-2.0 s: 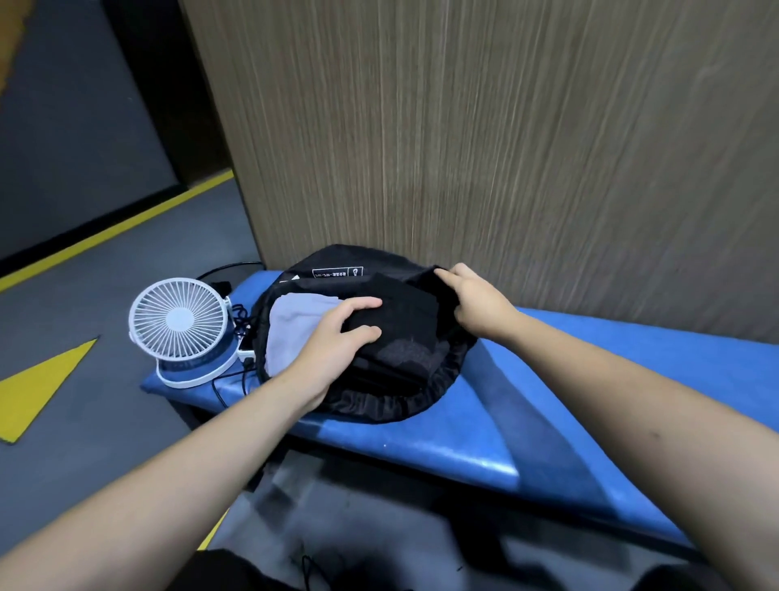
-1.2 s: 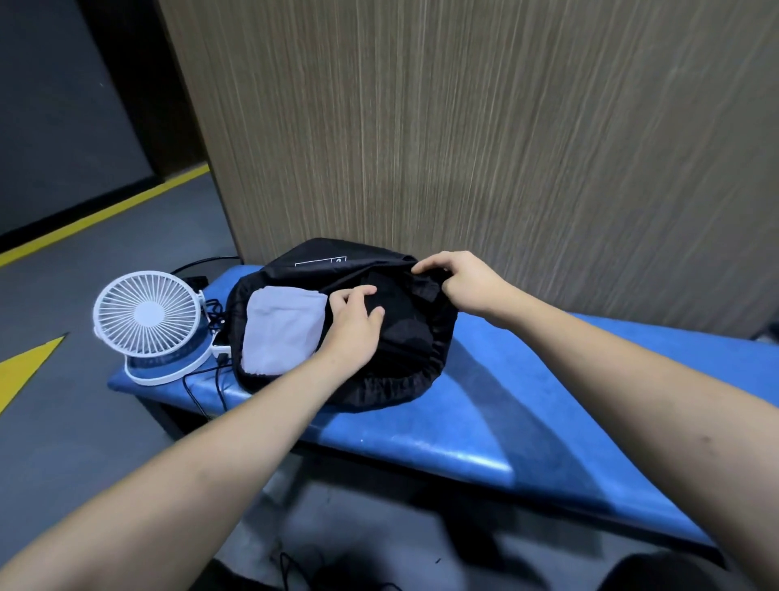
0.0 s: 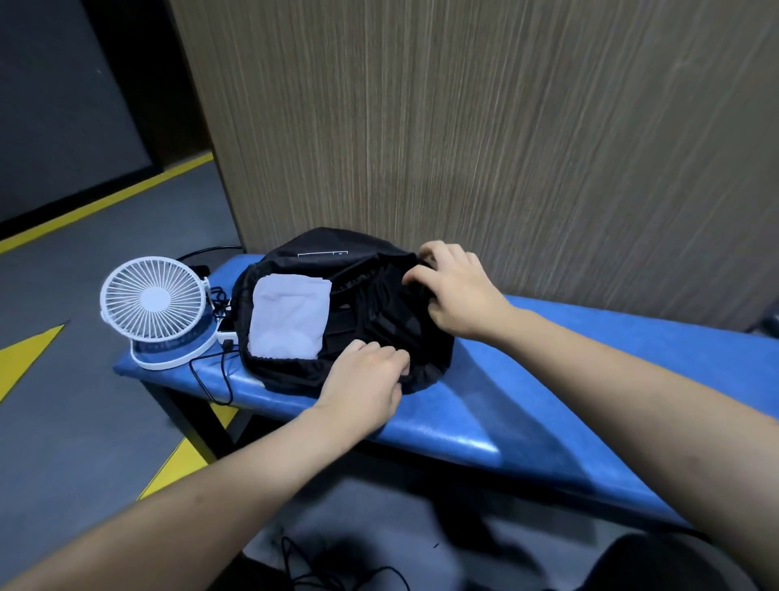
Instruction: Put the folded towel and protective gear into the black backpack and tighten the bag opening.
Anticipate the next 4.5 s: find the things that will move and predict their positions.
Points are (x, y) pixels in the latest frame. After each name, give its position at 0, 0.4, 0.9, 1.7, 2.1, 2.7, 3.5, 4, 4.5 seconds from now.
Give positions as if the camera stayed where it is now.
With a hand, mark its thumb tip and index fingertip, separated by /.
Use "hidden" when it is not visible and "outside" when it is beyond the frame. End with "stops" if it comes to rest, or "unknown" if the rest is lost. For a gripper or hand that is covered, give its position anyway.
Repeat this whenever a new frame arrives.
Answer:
black drawstring bag: (343, 312) (339, 306) (336, 321) (340, 317) (376, 285) (409, 348) (419, 332) (408, 354) (386, 353)
left hand: (394, 387)/(398, 378) (393, 348)/(403, 341) (327, 399)/(311, 378) (230, 305)/(226, 301) (271, 226)/(266, 223) (348, 316)/(353, 318) (276, 370)/(318, 328) (303, 346)/(299, 344) (270, 328)/(280, 289)
right hand: (441, 299)/(412, 283) (400, 329)/(399, 310) (409, 315)/(426, 305) (456, 293)/(472, 275) (532, 232)/(550, 218) (552, 281)/(540, 277) (290, 411)/(314, 358) (373, 327)/(371, 313) (347, 326)/(334, 299)

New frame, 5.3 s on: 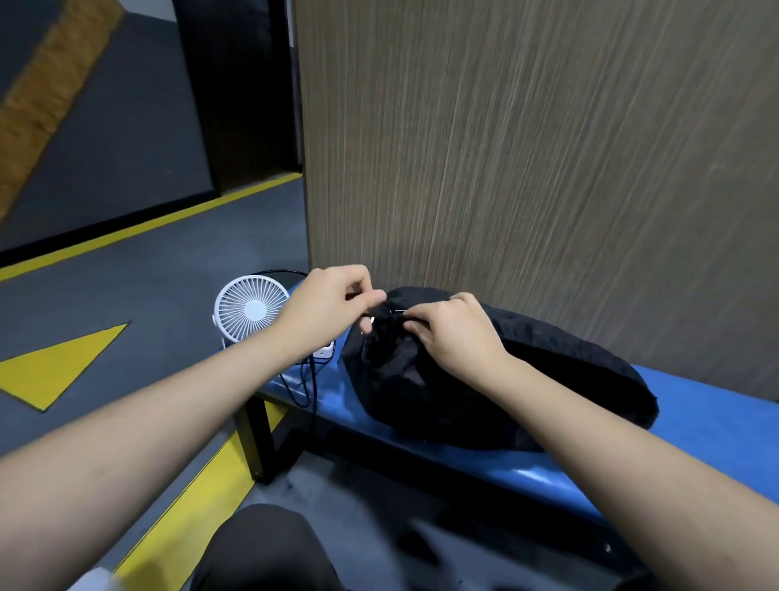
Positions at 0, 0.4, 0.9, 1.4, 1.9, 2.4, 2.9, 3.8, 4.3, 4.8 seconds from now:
black drawstring bag: (475, 380) (471, 383) (469, 388) (468, 384) (482, 359) (489, 363) (485, 365) (478, 377) (475, 377) (471, 381)
left hand: (384, 294)/(366, 308) (367, 309)/(381, 313) (396, 330)/(389, 333) (385, 306)/(370, 312) (322, 253)/(305, 259) (309, 269)/(288, 278) (323, 274)/(308, 287) (505, 337)/(503, 319) (514, 324)/(505, 320) (481, 313)/(487, 315)
right hand: (408, 320)/(405, 317) (446, 335)/(414, 324) (396, 353)/(404, 334) (409, 324)/(418, 323) (512, 312)/(517, 312) (553, 331)/(559, 335) (547, 328)/(556, 336) (516, 320)/(521, 324) (515, 328)/(523, 334) (500, 329)/(510, 328)

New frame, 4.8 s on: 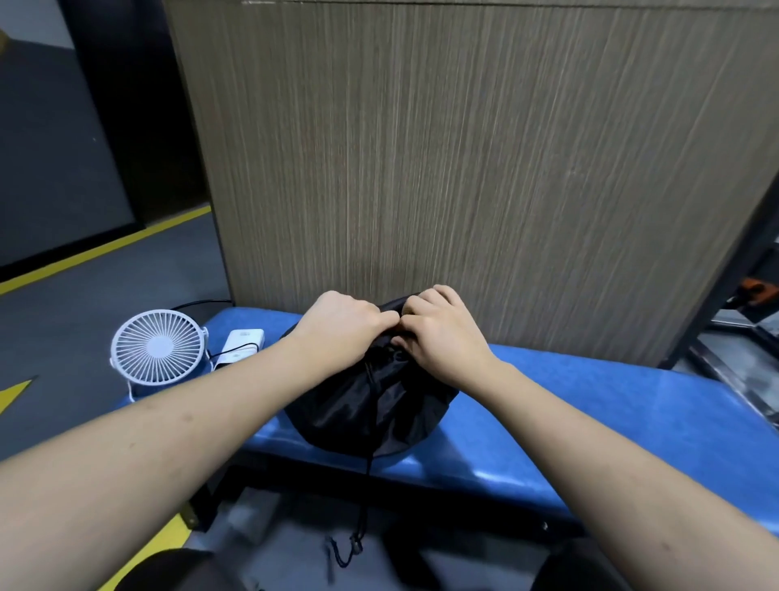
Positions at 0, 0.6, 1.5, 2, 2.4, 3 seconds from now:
black drawstring bag: (371, 388) (375, 392) (372, 388) (486, 362) (767, 408) (753, 449)
left hand: (372, 321)/(380, 323) (380, 437)/(367, 330) (355, 407)/(350, 375) (465, 363)/(482, 335) (743, 406)/(751, 374) (722, 414)/(699, 400)
right hand: (395, 334)/(406, 332) (422, 407)/(447, 316) (399, 411)/(394, 356) (521, 387)/(522, 351) outside outside

